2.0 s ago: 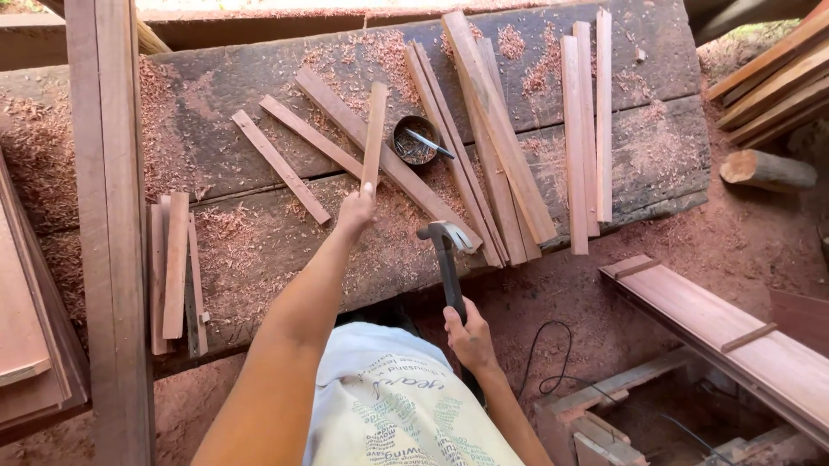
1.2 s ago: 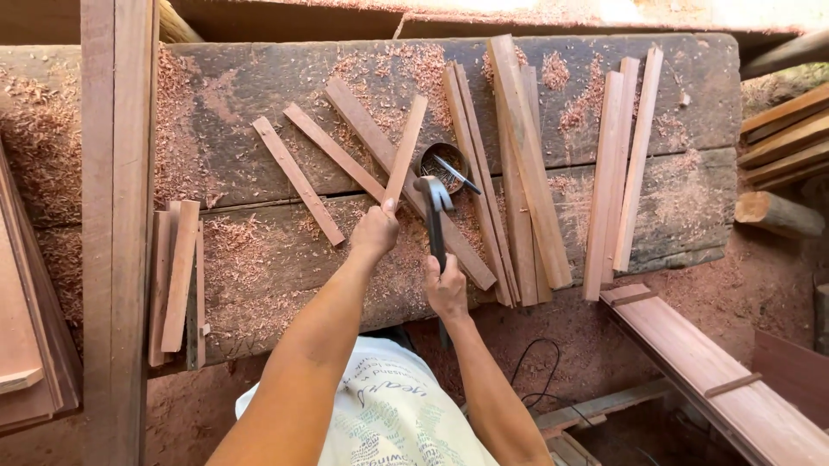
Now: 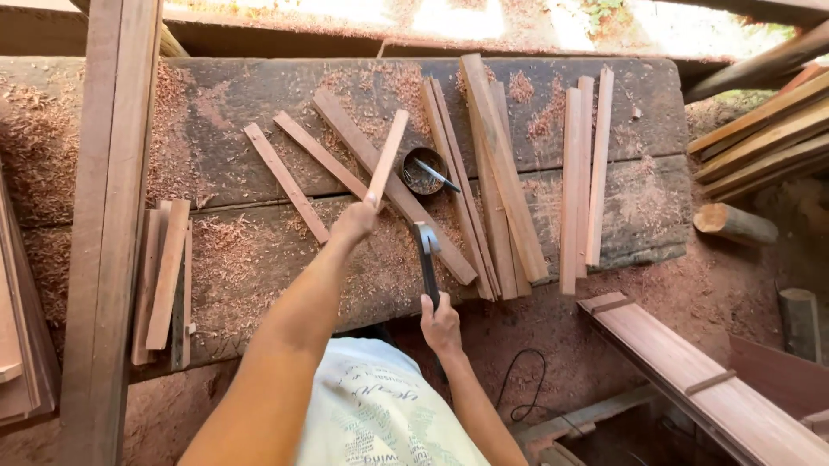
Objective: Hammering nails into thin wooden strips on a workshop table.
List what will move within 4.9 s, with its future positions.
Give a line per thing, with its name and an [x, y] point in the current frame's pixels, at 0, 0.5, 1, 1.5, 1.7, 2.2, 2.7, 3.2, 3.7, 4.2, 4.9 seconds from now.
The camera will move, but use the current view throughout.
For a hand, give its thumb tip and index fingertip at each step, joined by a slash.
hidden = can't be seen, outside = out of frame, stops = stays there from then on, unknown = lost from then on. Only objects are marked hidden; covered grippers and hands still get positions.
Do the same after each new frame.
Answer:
claw hammer with black handle: [429, 276] [439, 319] [452, 343] [448, 346] [448, 348] [461, 339] [454, 300] [458, 302] [463, 308] [459, 316] [440, 313]
short thin wooden strip: [386, 160] [391, 219] [380, 259] [380, 260] [369, 269] [419, 247] [421, 254] stops
left hand: [368, 196]/[368, 214] [396, 256]/[399, 265] [422, 287]/[423, 300] [361, 243]/[373, 232] [354, 264]/[351, 252] [409, 273]/[394, 271] [406, 276]/[394, 277] [398, 273]/[386, 271] [394, 276]/[384, 276] [386, 275]/[384, 275] [385, 278]/[384, 274]
right hand: [425, 298]/[431, 298] [436, 342]/[441, 340] [446, 365]/[444, 374] [442, 366]/[441, 373] [442, 367]/[441, 373] [448, 361]/[448, 373] [448, 309]/[451, 312] [451, 307]/[450, 316] [454, 310]/[450, 320] [447, 334]/[458, 325] [435, 325]/[450, 318]

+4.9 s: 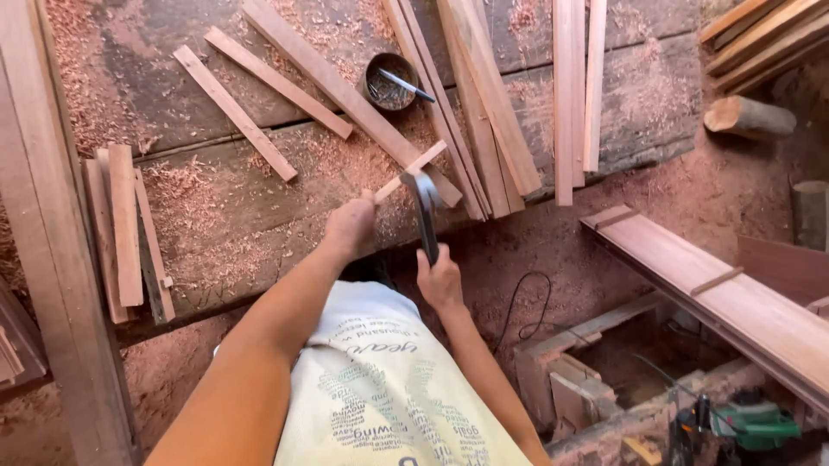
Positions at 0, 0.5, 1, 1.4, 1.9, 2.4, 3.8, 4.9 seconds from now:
claw hammer with black handle: [430, 239] [438, 240] [452, 273] [446, 262] [455, 232] [297, 201] [287, 225] [504, 284]
short thin wooden strip: [399, 180] [398, 183] [384, 181] [352, 202] [353, 218] [332, 210] [326, 230] [332, 233]
left hand: [368, 208]/[366, 204] [366, 208]/[365, 204] [365, 205]/[353, 205] [308, 207]/[315, 195] [301, 223]/[319, 207] [304, 223]/[319, 214] [288, 155]/[254, 149] [373, 192]/[399, 185]
right hand: [426, 252]/[441, 244] [425, 250]/[434, 245] [441, 285]/[446, 284] [462, 309]/[451, 294] [458, 228]/[468, 216] [251, 203]/[266, 198] [221, 243]/[226, 240] [644, 362]/[593, 355]

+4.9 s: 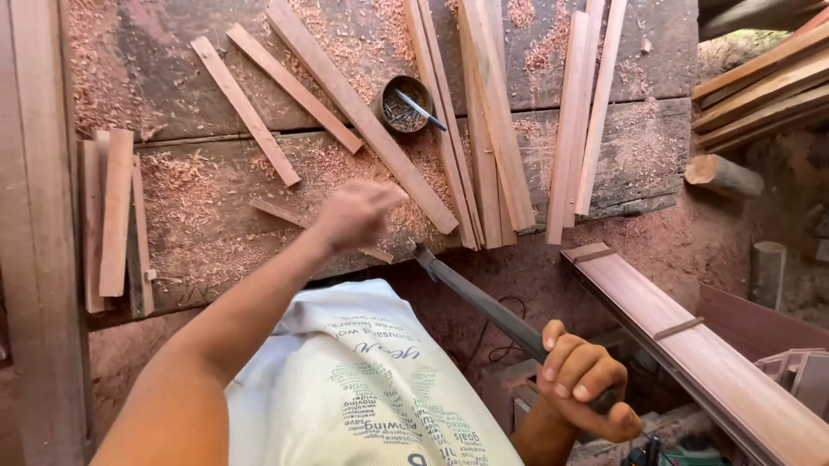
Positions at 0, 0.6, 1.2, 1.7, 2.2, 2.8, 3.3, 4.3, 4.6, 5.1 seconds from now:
claw hammer with black handle: [499, 315] [452, 299] [484, 291] [479, 291] [499, 302] [484, 308] [478, 312] [466, 326] [460, 330] [446, 333]
short thin wooden strip: [320, 230] [320, 230] [305, 232] [156, 184] [176, 187] stops
thin wooden strip with nail holes: [246, 111] [246, 111] [246, 111] [246, 111] [282, 139] [368, 204] [378, 190] [341, 197] [370, 213] [379, 225]
left hand: [376, 202]/[402, 200] [421, 158]/[410, 178] [319, 239]/[324, 233] [232, 161]/[242, 156] [302, 153]/[299, 143] [389, 196]/[376, 191] [388, 194]/[377, 194] [331, 209]/[325, 195] [363, 218]/[358, 218] [386, 222]/[379, 242]
right hand: [626, 410]/[578, 397] [465, 329]/[456, 329] [537, 311]/[515, 303] [534, 308]/[513, 299] [582, 345]/[548, 326] [557, 365]/[519, 333] [522, 369]/[504, 327] [501, 388]/[483, 338] [483, 392]/[464, 341] [448, 348]/[439, 319]

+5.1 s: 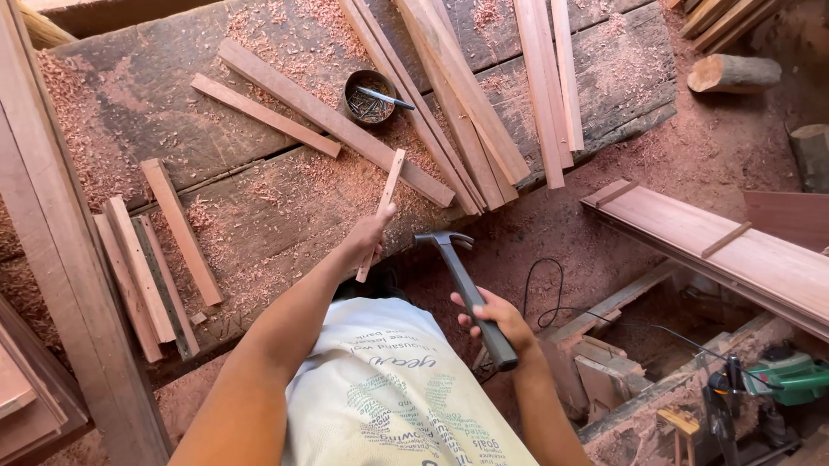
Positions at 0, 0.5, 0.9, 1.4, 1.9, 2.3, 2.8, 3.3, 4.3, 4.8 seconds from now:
claw hammer with black handle: [470, 295] [473, 267] [449, 244] [449, 239] [445, 236] [445, 237] [445, 240] [444, 241] [491, 247] [450, 182]
thin wooden strip with nail holes: [381, 215] [386, 225] [387, 228] [391, 228] [390, 233] [388, 234] [386, 230] [387, 232] [345, 192] [339, 188]
left hand: [386, 210]/[386, 231] [395, 207]/[391, 234] [396, 211]/[389, 243] [414, 232]/[399, 244] [403, 239]/[398, 245] [401, 240]/[397, 246] [401, 239]/[396, 243] [402, 239]/[396, 246] [357, 195]/[359, 189] [362, 195]/[356, 181]
right hand: [474, 307]/[460, 285] [460, 289]/[469, 261] [438, 253]/[442, 249] [443, 246]/[440, 250] [442, 240]/[440, 249] [442, 242]/[442, 250] [440, 254]/[440, 260] [443, 244]/[443, 251] [496, 245]/[498, 235] [483, 170]/[463, 166]

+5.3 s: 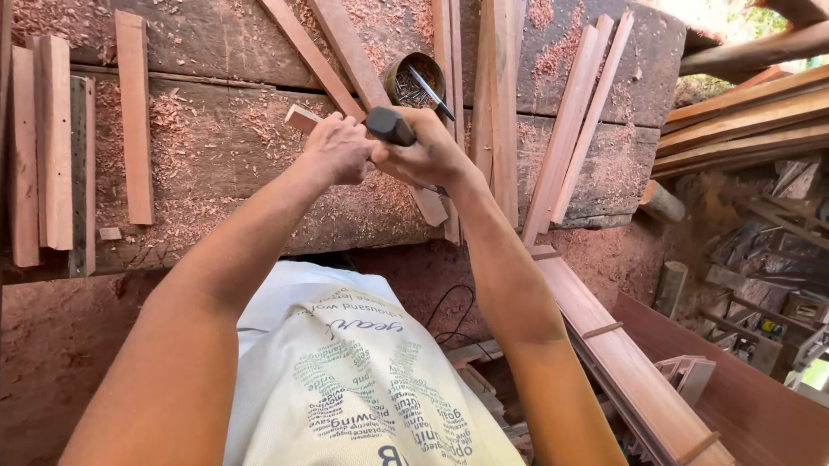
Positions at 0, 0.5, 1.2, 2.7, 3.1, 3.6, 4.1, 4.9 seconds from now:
claw hammer with black handle: [409, 149] [443, 153] [529, 187] [438, 193] [402, 166] [406, 162] [600, 140] [376, 200]
thin wooden strip with nail holes: [356, 145] [341, 151] [372, 184] [373, 173] [361, 177] [363, 186] [358, 193] [337, 177]
left hand: [360, 164]/[360, 163] [349, 171]/[338, 167] [392, 194]/[384, 173] [390, 197]/[366, 171] [363, 119]/[358, 129] [356, 123]/[349, 141] [347, 140]/[341, 163] [346, 130]/[349, 148]
right hand: [370, 153]/[388, 143] [425, 168]/[427, 166] [580, 156]/[551, 163] [394, 219]/[414, 204] [361, 202]/[386, 184] [381, 189]/[373, 177] [665, 131]/[623, 128] [355, 236]/[365, 212]

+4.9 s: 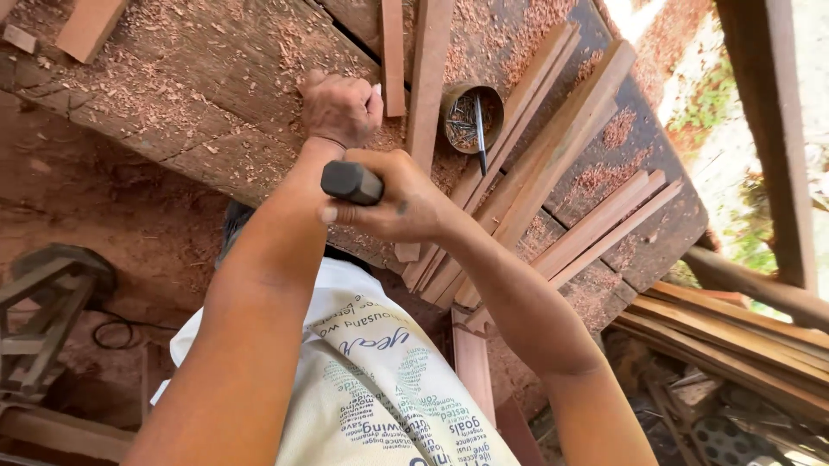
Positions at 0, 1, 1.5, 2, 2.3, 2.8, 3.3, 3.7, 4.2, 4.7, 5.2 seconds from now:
claw hammer with black handle: [369, 192] [438, 214] [514, 283] [494, 267] [490, 296] [490, 287] [482, 268] [432, 171] [518, 313] [520, 341] [524, 379]
thin wooden strip with nail holes: [334, 129] [350, 157] [354, 158] [350, 143] [358, 150] [362, 145] [358, 146] [343, 125] [368, 126] [395, 141] [395, 141]
left hand: [373, 87]/[365, 107] [365, 89]/[356, 110] [355, 88]/[348, 103] [356, 69]/[349, 92] [361, 66]/[349, 83] [366, 64]/[352, 83] [369, 64]/[356, 83] [367, 61]/[352, 78] [372, 52]/[358, 69] [438, 216]/[464, 216] [426, 217]/[419, 224]
right hand: [322, 219]/[349, 197] [399, 235]/[415, 219] [599, 342]/[565, 311] [536, 296]/[520, 278] [581, 357]/[549, 331] [540, 356]/[526, 321] [489, 311]/[491, 285] [360, 129]/[403, 148] [618, 417]/[584, 378] [597, 446]/[570, 400] [523, 433]/[516, 386]

